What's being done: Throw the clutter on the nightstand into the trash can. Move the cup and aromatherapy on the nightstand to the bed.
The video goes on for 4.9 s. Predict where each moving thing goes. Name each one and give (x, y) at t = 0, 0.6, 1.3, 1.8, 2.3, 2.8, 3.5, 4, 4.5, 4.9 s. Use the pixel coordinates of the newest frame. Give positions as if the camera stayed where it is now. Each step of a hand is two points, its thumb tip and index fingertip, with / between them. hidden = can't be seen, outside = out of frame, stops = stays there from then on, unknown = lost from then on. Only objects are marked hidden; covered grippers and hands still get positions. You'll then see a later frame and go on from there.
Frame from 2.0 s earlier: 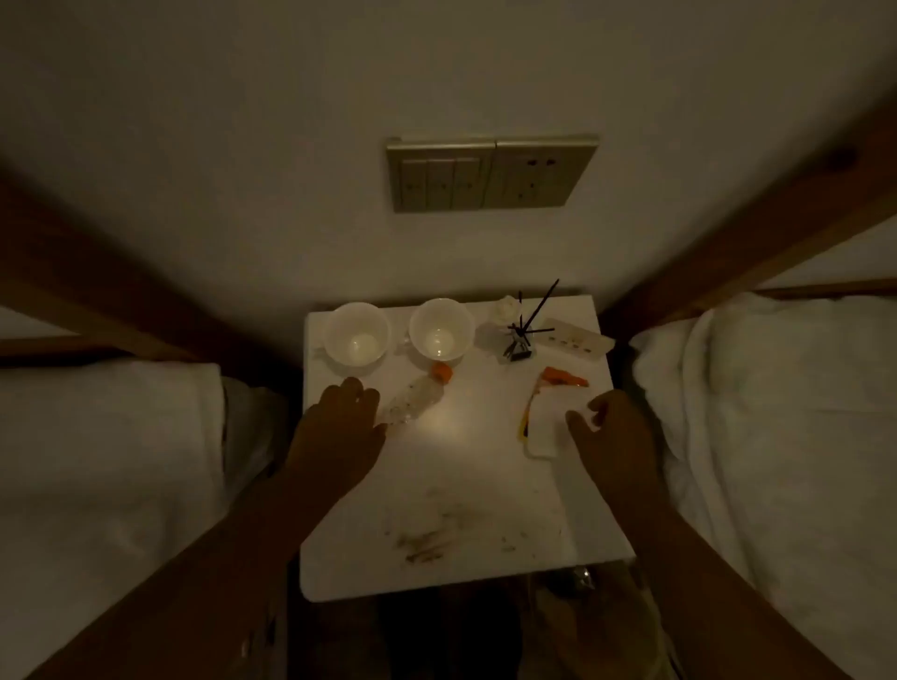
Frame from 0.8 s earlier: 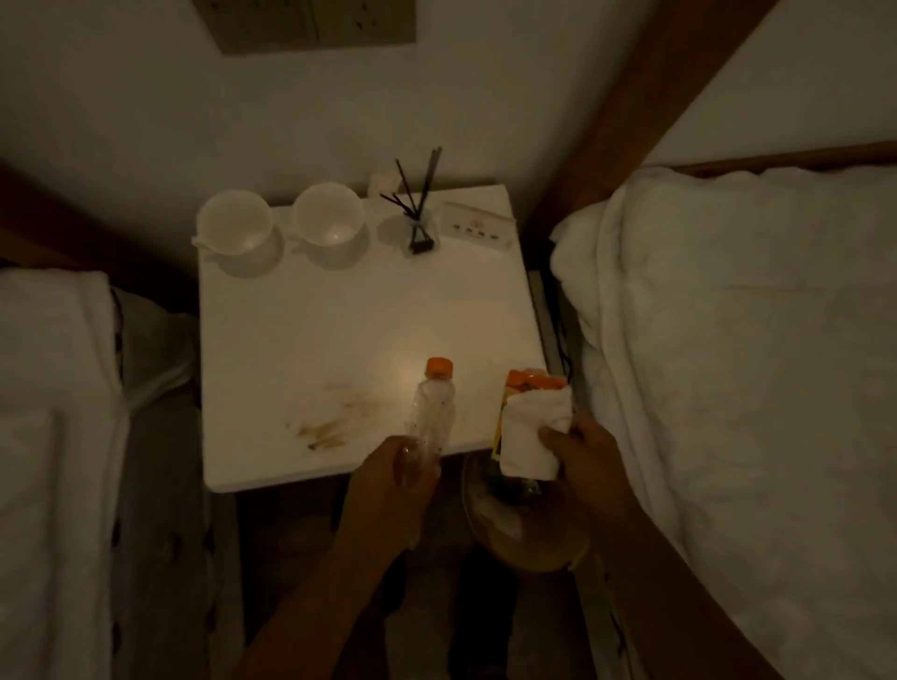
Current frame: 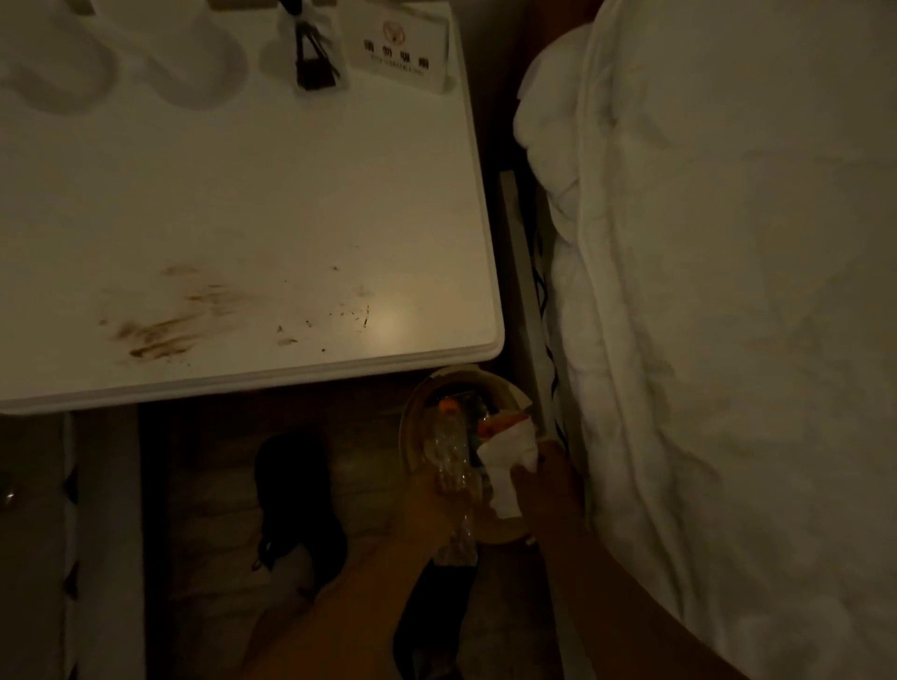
orange wrapper with white tissue: (506, 458) (454, 463) (454, 463) hidden hidden hidden hidden hidden hidden hidden
white cup with handle: (25, 20) (25, 20) (25, 20) (25, 20) (25, 20) (25, 20) (25, 20) (35, 36) outside outside
white cup with handle: (157, 20) (157, 20) (157, 20) (157, 20) (157, 20) (157, 20) (157, 20) (145, 15) outside outside
right hand: (515, 463)/(529, 452) (505, 459)/(505, 453) (383, 389)/(366, 384) outside outside (160, 143)/(200, 122) (97, 52)/outside (105, 58)/outside outside outside

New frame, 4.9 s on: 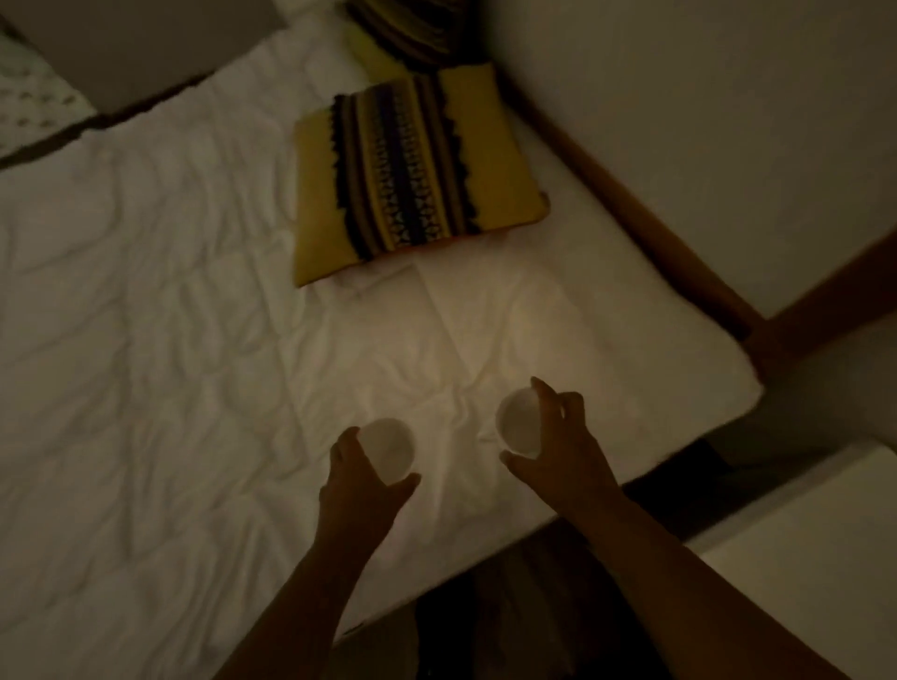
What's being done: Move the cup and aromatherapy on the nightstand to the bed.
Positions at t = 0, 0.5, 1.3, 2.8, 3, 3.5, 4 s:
white cup with handle: (385, 449) (293, 436) hidden hidden hidden hidden (295, 442)
white cup with handle: (523, 422) (382, 401) (371, 403) stops
reed diffuser with white flower: hidden hidden hidden outside outside outside (591, 401)
small no-smoking sign: hidden hidden hidden outside outside outside (680, 410)
left hand: (422, 472)/(354, 425) (319, 460)/(265, 418) (324, 435)/(295, 394) outside outside outside (610, 420)/(608, 385)
right hand: (496, 452)/(537, 376) (361, 434)/(376, 360) (404, 447)/(430, 383) outside outside outside (698, 424)/(693, 406)

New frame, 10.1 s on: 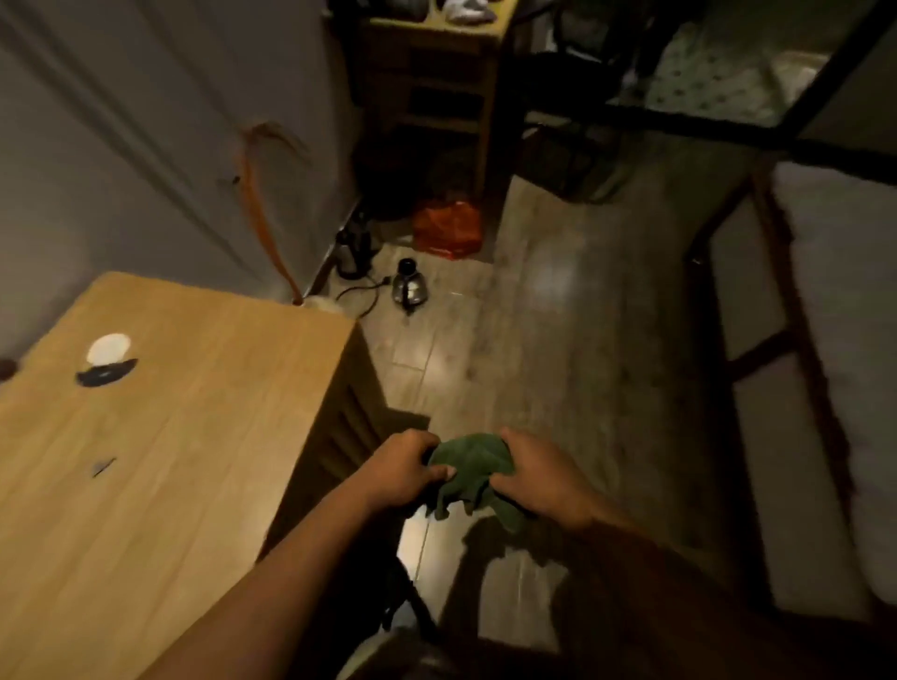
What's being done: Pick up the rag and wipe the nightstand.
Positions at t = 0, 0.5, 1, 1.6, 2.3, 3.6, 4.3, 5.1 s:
green rag: (471, 470) outside outside outside outside outside outside outside
left hand: (456, 468)/(438, 469) outside outside outside outside outside outside outside
right hand: (487, 478)/(490, 455) outside outside outside unknown

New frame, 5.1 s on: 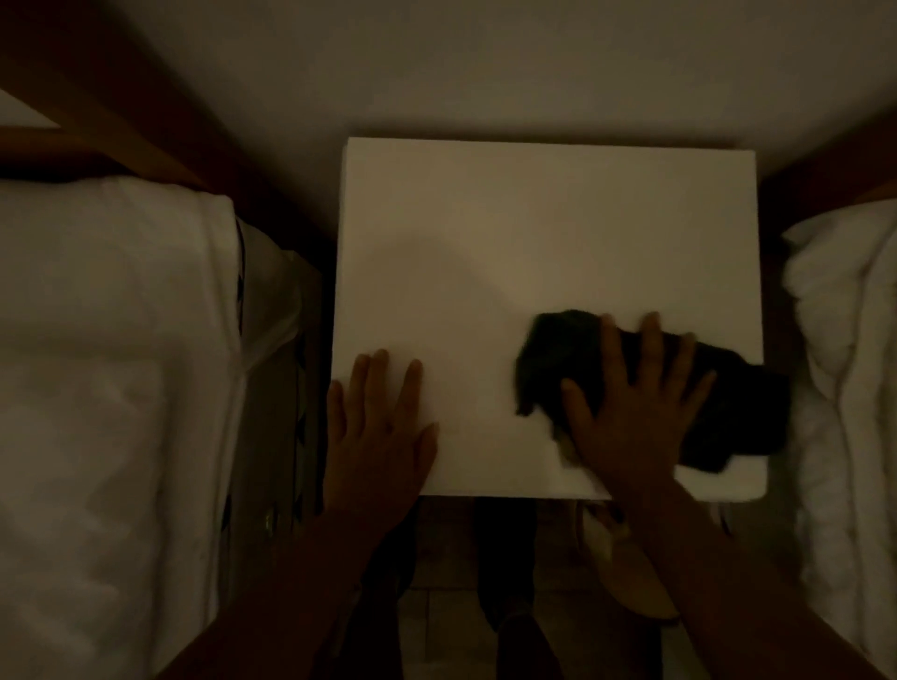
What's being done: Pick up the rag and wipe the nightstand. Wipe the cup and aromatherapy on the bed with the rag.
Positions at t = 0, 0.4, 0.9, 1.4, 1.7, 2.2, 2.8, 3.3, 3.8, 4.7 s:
green rag: (645, 393) (462, 298) (649, 343) (475, 411) (516, 427) (658, 448) (566, 444) (192, 598) outside outside
left hand: (429, 421)/(406, 364) (432, 418)/(383, 363) (431, 416)/(385, 358) (405, 404)/(385, 353) (420, 406)/(388, 351) (464, 403)/(405, 355) (437, 481)/(423, 426) (135, 653)/(113, 611) outside outside
right hand: (566, 376)/(613, 321) (383, 313)/(407, 242) (585, 347)/(618, 283) (362, 462)/(386, 376) (453, 487)/(445, 411) (586, 486)/(605, 402) (521, 491)/(534, 430) (195, 602)/(170, 565) outside outside

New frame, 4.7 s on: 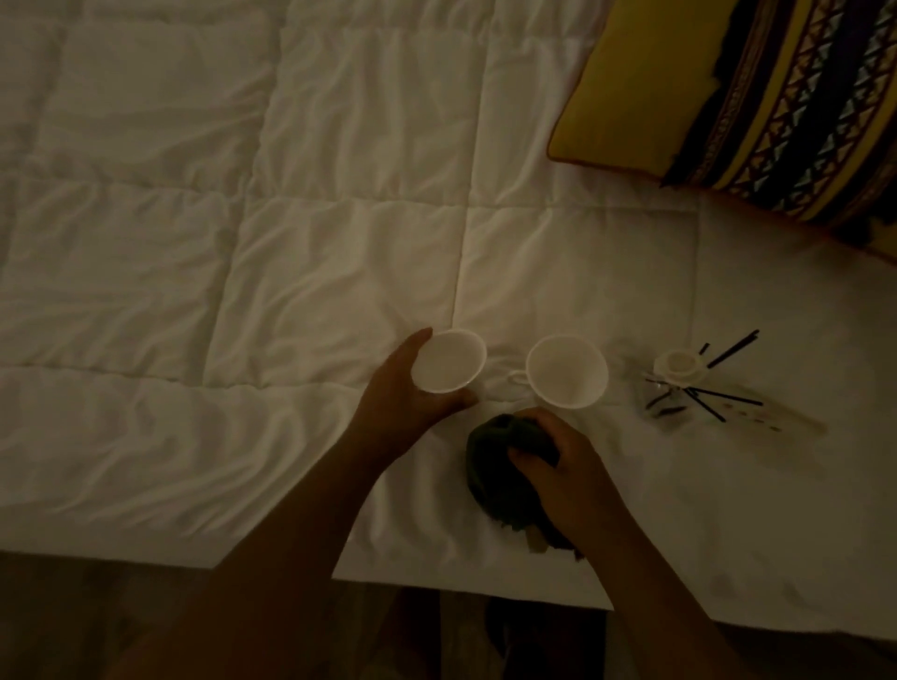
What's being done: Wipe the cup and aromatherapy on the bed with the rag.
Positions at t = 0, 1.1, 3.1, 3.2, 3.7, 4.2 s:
white cup with handle: (448, 365) (547, 433) (484, 465) (478, 453) (458, 357) (471, 371)
green rag: (510, 474) (601, 468) (549, 475) (525, 469) (502, 493) (548, 516)
left hand: (479, 396)/(428, 329) (527, 387)/(536, 351) (499, 391)/(499, 430) (510, 388)/(481, 435) (501, 388)/(420, 295) (501, 369)/(488, 319)
right hand: (513, 439)/(501, 426) (612, 357)/(578, 363) (555, 396)/(538, 382) (556, 382)/(537, 384) (514, 462)/(518, 473) (569, 485)/(569, 489)

